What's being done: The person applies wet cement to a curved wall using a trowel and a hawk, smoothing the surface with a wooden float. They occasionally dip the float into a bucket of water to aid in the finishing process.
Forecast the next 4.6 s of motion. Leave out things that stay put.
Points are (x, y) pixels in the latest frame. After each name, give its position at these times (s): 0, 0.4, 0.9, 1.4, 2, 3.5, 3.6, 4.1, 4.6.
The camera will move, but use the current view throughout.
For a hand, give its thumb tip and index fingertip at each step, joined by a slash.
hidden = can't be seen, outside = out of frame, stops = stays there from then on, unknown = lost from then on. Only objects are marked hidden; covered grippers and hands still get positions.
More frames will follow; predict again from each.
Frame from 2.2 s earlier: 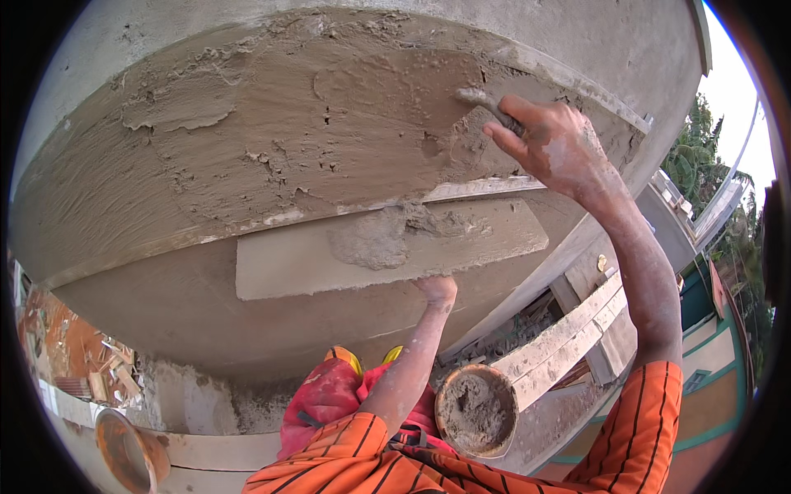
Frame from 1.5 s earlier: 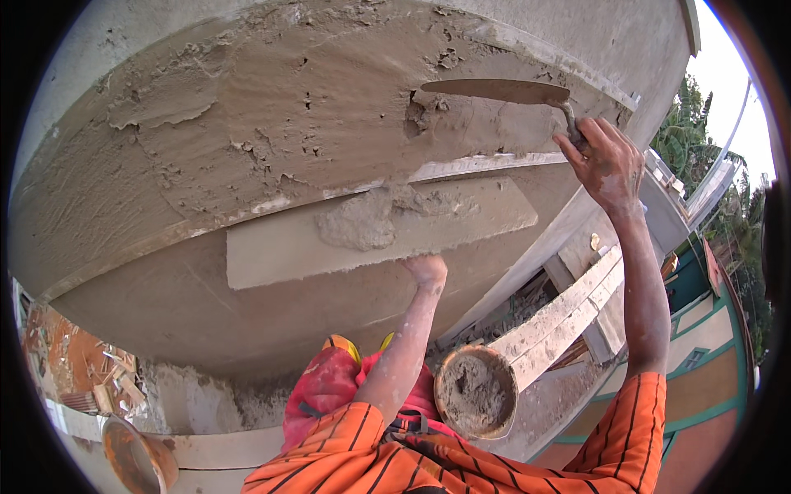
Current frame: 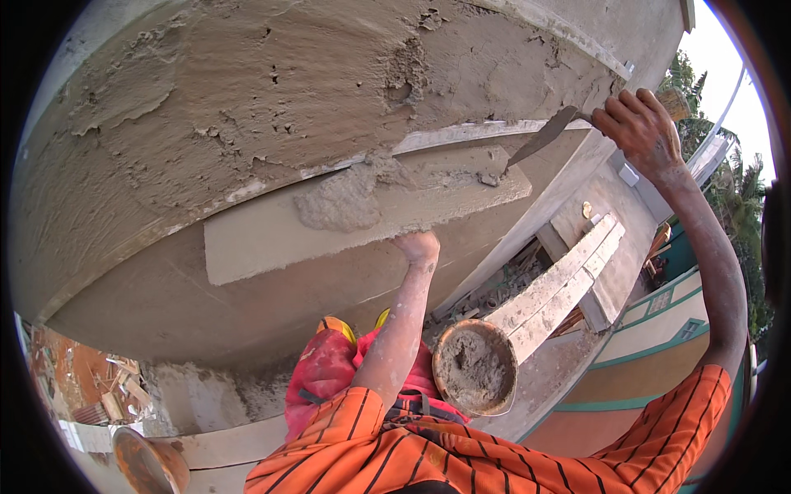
steel trowel with wooden handle: (569, 119) (550, 202) (564, 201) (406, 150) (536, 142) (489, 115) (492, 93) (538, 36) (535, 163)
long rectangular wooden float: (371, 214) (369, 227) (375, 235) (336, 252) (343, 247) (393, 210) (389, 209) (388, 206) (403, 209)
left hand: (411, 206)/(389, 195) (424, 226)/(400, 214) (434, 238)/(412, 226) (389, 251)/(372, 235) (400, 255)/(375, 240) (445, 215)/(426, 204) (442, 215)/(423, 203) (436, 211)/(414, 201) (456, 209)/(435, 199)
right hand: (604, 121)/(601, 116) (569, 237)/(571, 232) (566, 238)/(578, 220) (430, 186)/(448, 179) (533, 190)/(537, 178) (514, 145)/(525, 135) (519, 123)/(531, 117) (560, 66)/(573, 80) (541, 190)/(561, 184)

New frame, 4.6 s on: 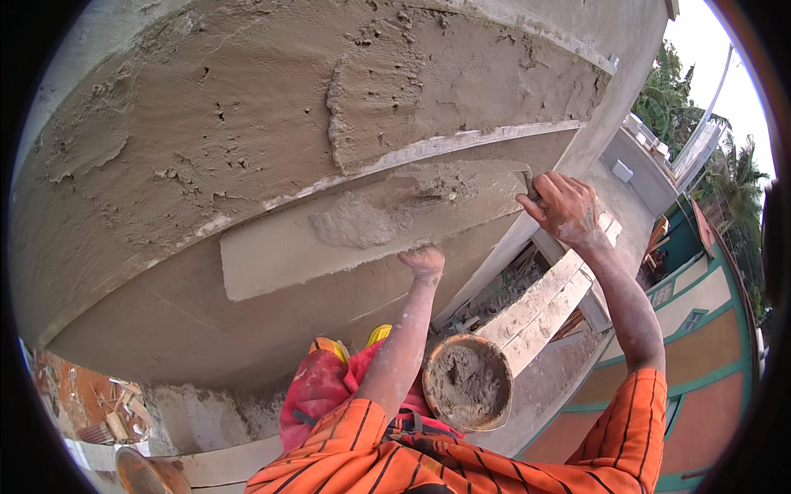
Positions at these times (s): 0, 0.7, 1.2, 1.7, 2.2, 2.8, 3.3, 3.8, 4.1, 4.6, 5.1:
steel trowel with wooden handle: (514, 170) (497, 252) (510, 205) (500, 53) (540, 44) (496, 41) (357, 193) (526, 103) (552, 202) (479, 329) (461, 306)
long rectangular wooden float: (381, 227) (392, 240) (393, 232) (383, 236) (371, 241) (366, 249) (358, 262) (360, 253) (358, 270) (374, 278) (397, 263)
left hand: (437, 223)/(413, 215) (452, 244)/(434, 231) (449, 234)/(425, 218) (432, 243)/(406, 228) (416, 251)/(390, 240) (411, 258)/(394, 249) (404, 271)/(385, 259) (400, 266)/(381, 256) (408, 282)/(395, 272) (438, 303)/(429, 289) (443, 302)/(433, 285)
right hand: (522, 200)/(543, 191) (506, 271)/(516, 253) (511, 228)/(523, 213) (529, 71)/(544, 75) (547, 78)/(558, 94) (525, 56)/(543, 83) (393, 203)/(414, 201) (529, 117)/(527, 142) (535, 247)/(533, 233) (469, 379)/(482, 341) (447, 359)/(456, 329)

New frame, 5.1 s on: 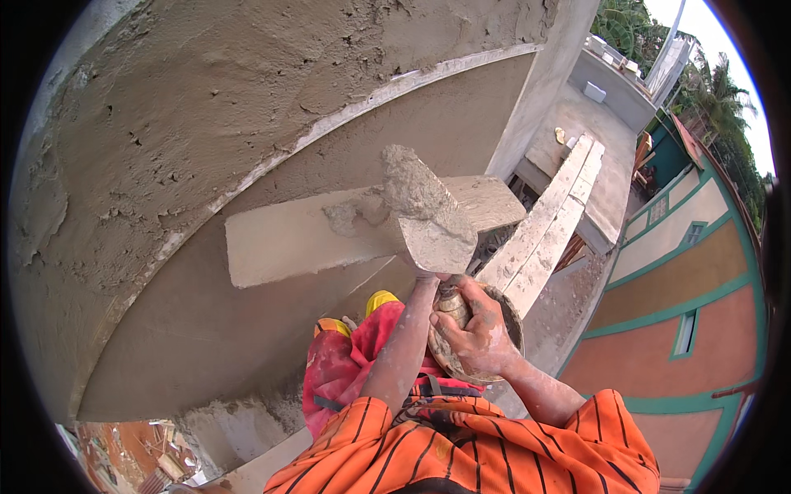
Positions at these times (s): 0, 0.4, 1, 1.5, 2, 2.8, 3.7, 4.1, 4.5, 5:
steel trowel with wooden handle: (442, 259) (463, 207) (432, 141) (378, 110) (367, 5) (337, 51) (493, 238) (460, 220) (470, 168) (443, 92)
long rectangular wooden float: (377, 226) (395, 183) (391, 151) (400, 140) (400, 144) (399, 136) (389, 184) (419, 142) (413, 164) (424, 200)
left hand: (433, 256)/(419, 240) (443, 178)/(424, 163) (444, 235)/(430, 215) (381, 281)/(366, 260) (378, 278)/(364, 253) (438, 161)/(421, 128) (419, 238)/(421, 215) (441, 193)/(432, 179) (442, 214)/(425, 193) (439, 213)/(427, 194)
right hand: (440, 319)/(443, 285) (456, 282)/(454, 246) (401, 221)/(430, 162) (334, 172)/(383, 120) (321, 61)/(365, 23) (279, 111)/(342, 63) (495, 255)/(480, 264) (467, 239)/(445, 256) (474, 199)/(447, 215) (416, 128)/(416, 124)

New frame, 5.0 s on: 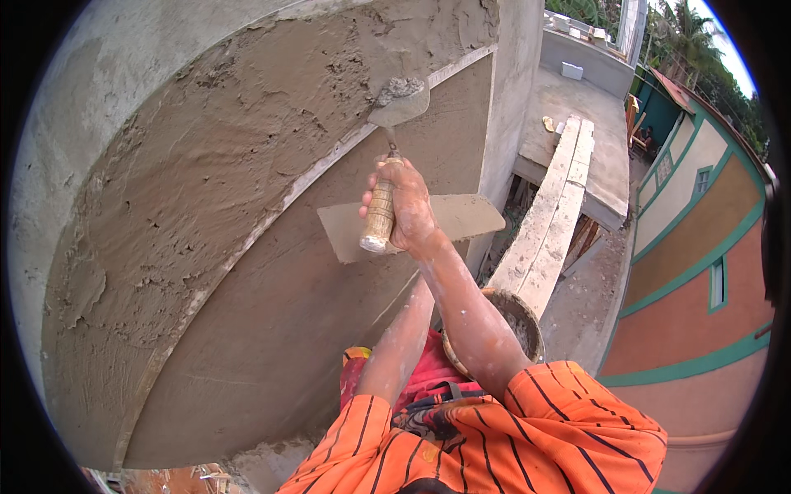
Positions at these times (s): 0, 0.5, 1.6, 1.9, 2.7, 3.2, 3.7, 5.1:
steel trowel with wooden handle: (394, 127) (318, 56) (285, 217) (335, 168) (184, 271) (400, 98) (505, 289) (543, 281)
long rectangular wooden float: (415, 224) (370, 242) (318, 361) (319, 355) (311, 381) (306, 394) (334, 381) (305, 403)
left hand: (431, 232)/(417, 217) (416, 234)/(408, 219) (324, 355)/(319, 344) (316, 360)/(317, 347) (321, 368)/(324, 350) (306, 392)/(307, 373) (314, 385)/(320, 368) (305, 406)/(310, 390)
right hand: (378, 166)/(380, 161) (306, 107)/(346, 89) (296, 254)/(307, 248) (353, 185)/(369, 192) (220, 292)/(237, 285) (415, 111)/(424, 115) (527, 297)/(535, 281) (546, 236)/(550, 253)

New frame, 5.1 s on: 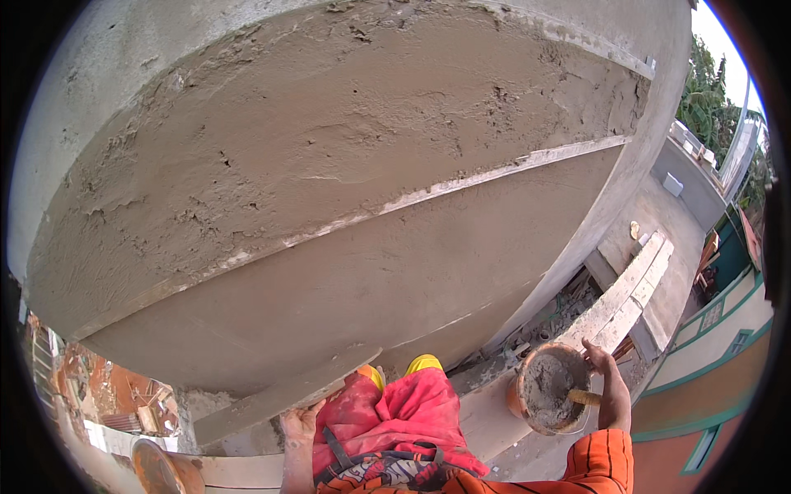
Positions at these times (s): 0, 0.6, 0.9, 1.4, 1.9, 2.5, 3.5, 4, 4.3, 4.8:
long rectangular wooden float: (288, 396) (241, 411) (206, 401) (435, 383) (511, 398) (499, 397) stops
orange bucket of water: (166, 471) (166, 471) (166, 471) (166, 471) (168, 485) (218, 438) (274, 409) (304, 408) (327, 395) (396, 378)
left hand: (285, 395)/(296, 383) (277, 415)/(263, 400) (283, 390)/(264, 378) (224, 458)/(223, 449) (181, 493)/(182, 483) (244, 476)/(249, 477) (290, 448)/(293, 442) (314, 451)/(322, 444) (324, 446)/(331, 440) (371, 422)/(378, 408)
right hand: (588, 345)/(582, 361) (529, 323)/(535, 308) (345, 418)/(330, 405) (480, 399)/(485, 368) (518, 429)/(520, 417) (302, 415)/(293, 395) (273, 387)/(272, 385) (290, 295)/(265, 286) (346, 377)/(343, 375) (527, 206)/(490, 181)

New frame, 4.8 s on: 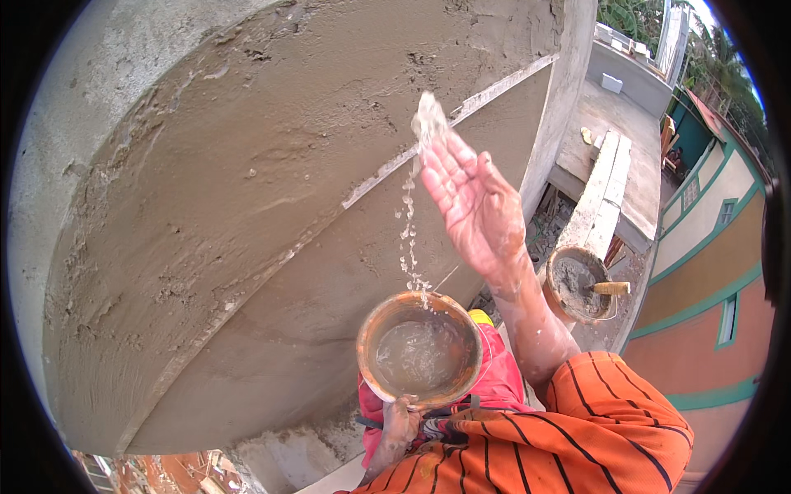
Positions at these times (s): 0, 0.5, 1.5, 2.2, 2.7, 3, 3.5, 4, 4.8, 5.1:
long rectangular wooden float: (520, 334) (520, 334) (520, 334) (520, 334) (543, 340) (537, 339) (509, 247) (130, 386) (131, 381) (103, 324)
orange bucket of water: (419, 351) (492, 279) (510, 260) (575, 184) (598, 235) (593, 230) (592, 238) stops
left hand: (412, 399)/(413, 383) (447, 335)/(454, 334) (482, 305)/(487, 305) (551, 202)/(554, 205) (587, 241)/(587, 245) (572, 227)/(558, 232) (513, 333)/(495, 313) (151, 417)/(154, 406) (147, 399)/(150, 398) (77, 311)/(82, 330)
right hand: (491, 150)/(446, 136) (547, 350)/(553, 342) (489, 255)/(489, 265) (540, 381)/(542, 375) (530, 385)/(544, 373) (532, 379)/(543, 372) (529, 329)/(536, 307) (381, 425)/(356, 407) (425, 375)/(413, 357) (407, 377)/(392, 358)

